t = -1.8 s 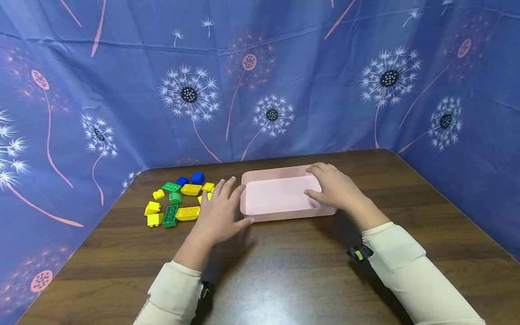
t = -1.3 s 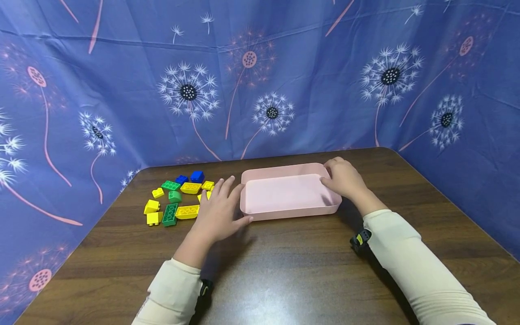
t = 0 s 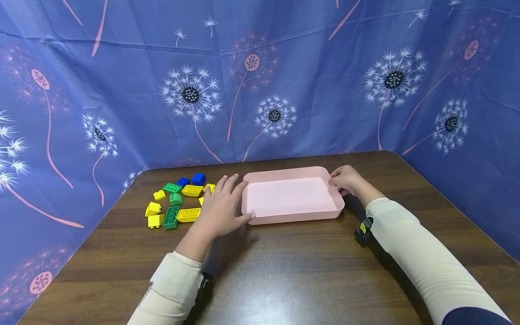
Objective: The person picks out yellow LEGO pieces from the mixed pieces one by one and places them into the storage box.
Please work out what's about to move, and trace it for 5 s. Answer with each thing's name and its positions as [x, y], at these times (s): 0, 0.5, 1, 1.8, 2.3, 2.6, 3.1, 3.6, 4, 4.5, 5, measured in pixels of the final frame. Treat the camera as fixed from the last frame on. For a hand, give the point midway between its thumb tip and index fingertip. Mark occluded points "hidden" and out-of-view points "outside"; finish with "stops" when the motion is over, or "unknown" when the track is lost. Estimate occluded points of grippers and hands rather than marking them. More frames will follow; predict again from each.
long yellow LEGO brick: hidden hidden [211, 209] [210, 212] [211, 212] [211, 211] [211, 205] [216, 194] [226, 188] [240, 182] [253, 179]
left hand: [255, 199] [243, 204] [222, 210] [214, 213] [213, 210] [212, 209] [212, 203] [217, 193] [227, 185] [243, 179] [258, 176]

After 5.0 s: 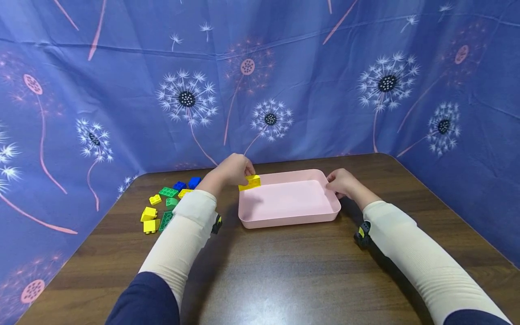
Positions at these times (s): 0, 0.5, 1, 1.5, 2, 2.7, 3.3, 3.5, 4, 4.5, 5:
long yellow LEGO brick: [249, 182] [274, 180] [279, 185] [282, 191] stops
left hand: [254, 179] [279, 177] [284, 182] [287, 188] [286, 191] [286, 190] [276, 194] [272, 199] [256, 205] [231, 213] [218, 209]

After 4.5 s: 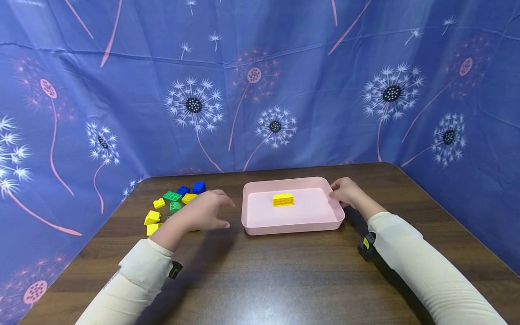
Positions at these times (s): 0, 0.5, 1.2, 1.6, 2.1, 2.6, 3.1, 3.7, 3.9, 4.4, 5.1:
square yellow LEGO brick: [207, 209] [207, 209] [208, 213] [209, 212] [211, 209] [222, 200] [240, 191] [260, 187] [262, 187] [263, 191] [259, 198]
left hand: [235, 218] [222, 213] [217, 209] [217, 212] [218, 208] [230, 199] [248, 191] [267, 186] [270, 186] [271, 189] [268, 197]

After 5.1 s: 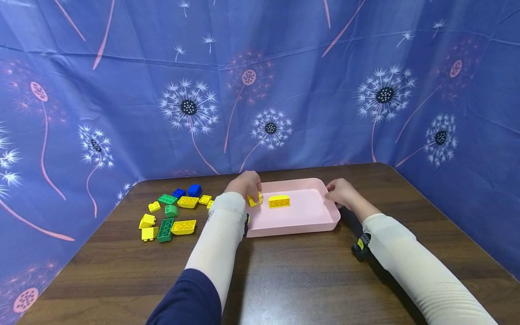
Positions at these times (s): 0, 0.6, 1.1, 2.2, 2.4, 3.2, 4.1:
left hand: [264, 198] [263, 197] [258, 189] [232, 205] [223, 210] [197, 226] [193, 227]

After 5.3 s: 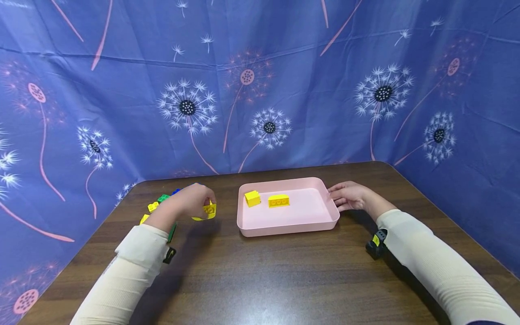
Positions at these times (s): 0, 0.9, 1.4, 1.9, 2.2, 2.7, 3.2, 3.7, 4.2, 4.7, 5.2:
long yellow LEGO brick: [205, 212] [252, 198] [260, 206] [258, 215] stops
left hand: [213, 214] [261, 199] [268, 206] [267, 217] [266, 218] [266, 212] [242, 201] [207, 199] [197, 198] stops

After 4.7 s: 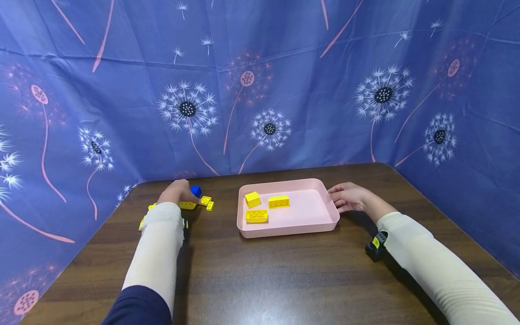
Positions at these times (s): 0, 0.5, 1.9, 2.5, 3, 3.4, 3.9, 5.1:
long yellow LEGO brick: [188, 205] [188, 205] [215, 197] [243, 192] [277, 191] [294, 191] [297, 194] [294, 199]
left hand: [196, 200] [196, 202] [224, 197] [252, 192] [286, 192] [303, 196] [305, 199] [299, 197]

